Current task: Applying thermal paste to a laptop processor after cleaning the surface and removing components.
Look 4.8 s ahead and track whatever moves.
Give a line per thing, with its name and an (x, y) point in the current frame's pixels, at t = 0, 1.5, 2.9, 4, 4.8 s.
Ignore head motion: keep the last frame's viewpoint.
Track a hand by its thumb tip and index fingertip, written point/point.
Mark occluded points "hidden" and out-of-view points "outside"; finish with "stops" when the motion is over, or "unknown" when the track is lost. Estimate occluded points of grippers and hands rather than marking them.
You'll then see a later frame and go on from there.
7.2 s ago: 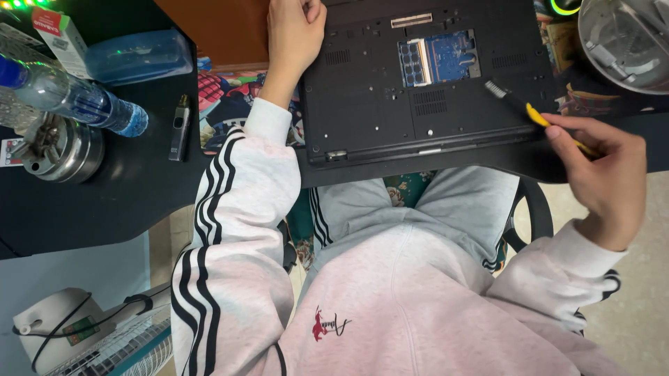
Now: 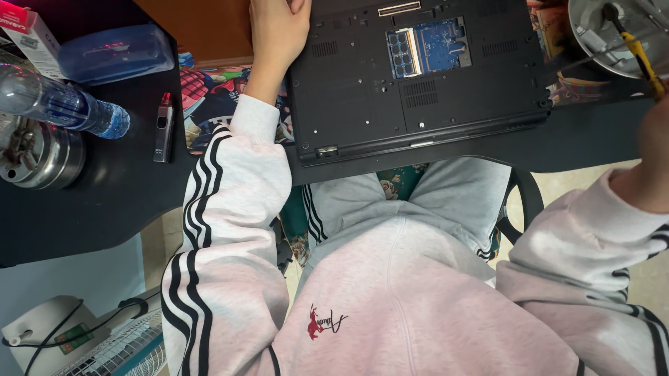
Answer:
red-handled screwdriver: (638, 40) (557, 23) (619, 28) (645, 79) (569, 84)
left hand: outside/(282, 14) outside/(284, 15) outside/(283, 14) (295, 0)/(285, 12) (416, 42)/(405, 31)
right hand: (658, 69)/(625, 43) (573, 11)/outside outside/(619, 14) (661, 94)/(668, 86) (573, 94)/(573, 96)

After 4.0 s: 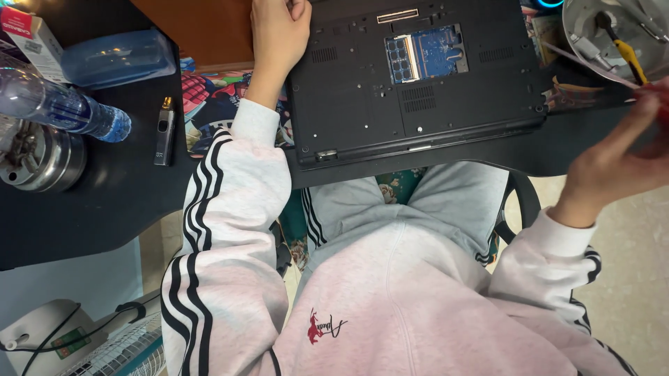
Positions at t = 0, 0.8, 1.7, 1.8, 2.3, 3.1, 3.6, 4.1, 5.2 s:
red-handled screwdriver: (630, 86) (558, 91) (553, 95) (553, 95) (553, 96) (554, 94) (555, 96) (554, 97) (560, 122)
black laptop cover panel: (469, 99) (469, 99) (469, 99) (469, 99) (469, 99) (517, 96) (538, 90) (531, 97) (594, 16)
left hand: (293, 8)/(283, 20) (410, 49)/(399, 38) (516, 103)/(540, 67) (516, 103)/(540, 68) (522, 101)/(535, 74) (530, 102)/(543, 79) (572, 103)/(567, 71) (518, 111)/(571, 56) outside
right hand: (646, 100)/(652, 92) (563, 100)/(563, 101) (559, 100)/(552, 98) (559, 101)/(552, 97) (558, 101)/(552, 97) (558, 101)/(552, 97) (562, 102)/(555, 97) (560, 105)/(552, 98) (554, 110)/(553, 108)

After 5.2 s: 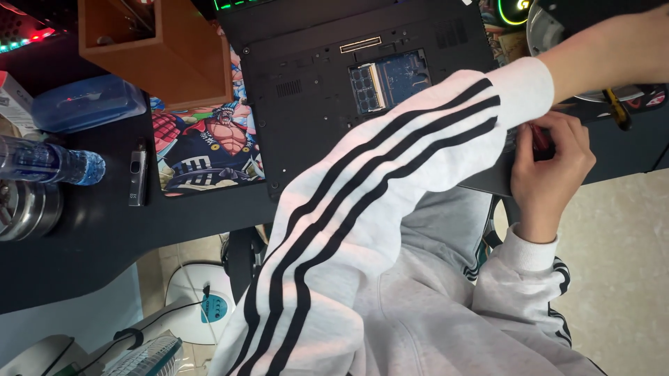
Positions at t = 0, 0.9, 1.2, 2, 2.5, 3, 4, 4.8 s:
red-handled screwdriver: (538, 134) (541, 137) (533, 125) (526, 112) stops
black laptop cover panel: (573, 18) (565, 24) (565, 27) (566, 41) stops
silver precision screwdriver: hidden hidden hidden hidden hidden hidden (386, 82) (366, 93)
left hand: outside (613, 70)/(652, 68) (598, 65)/(634, 67) (312, 38)/(295, 69) (313, 49)/(303, 67) (317, 50)/(309, 65) (319, 56)/(309, 69) (349, 74)/(343, 78)
right hand: (530, 124)/(529, 123) (529, 122)/(526, 120) (530, 122)/(523, 114) (588, 58)/(590, 51) (574, 49)/(586, 43) unknown

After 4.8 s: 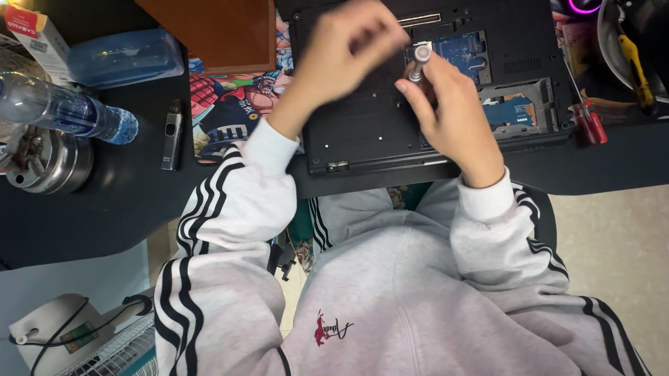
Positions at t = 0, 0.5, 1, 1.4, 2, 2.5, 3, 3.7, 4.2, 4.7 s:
silver precision screwdriver: (418, 65) (421, 61) (421, 61) (422, 61) (421, 60) (422, 60) (423, 60) (423, 59) (422, 59) (434, 54)
left hand: (403, 42)/(395, 46) (359, 11)/(338, 33) stops
right hand: (400, 82)/(409, 81) (402, 79)/(407, 83) (403, 78)/(408, 83) (402, 78)/(407, 83) (402, 78)/(406, 82) (402, 77)/(407, 81) (401, 77)/(409, 82) (402, 77)/(410, 81) (402, 78)/(409, 80) (410, 72)/(411, 74)

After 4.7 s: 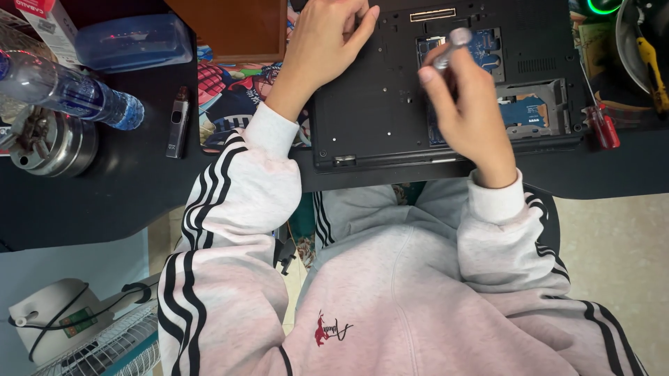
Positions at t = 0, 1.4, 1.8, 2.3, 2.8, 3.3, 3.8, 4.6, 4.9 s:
silver precision screwdriver: (448, 53) (420, 67) stops
left hand: (373, 10)/(349, 33) (381, 0)/(359, 20) (362, 4)/outside (360, 6)/outside (359, 6)/outside stops
right hand: (423, 71)/(424, 73) (402, 83)/(407, 87) stops

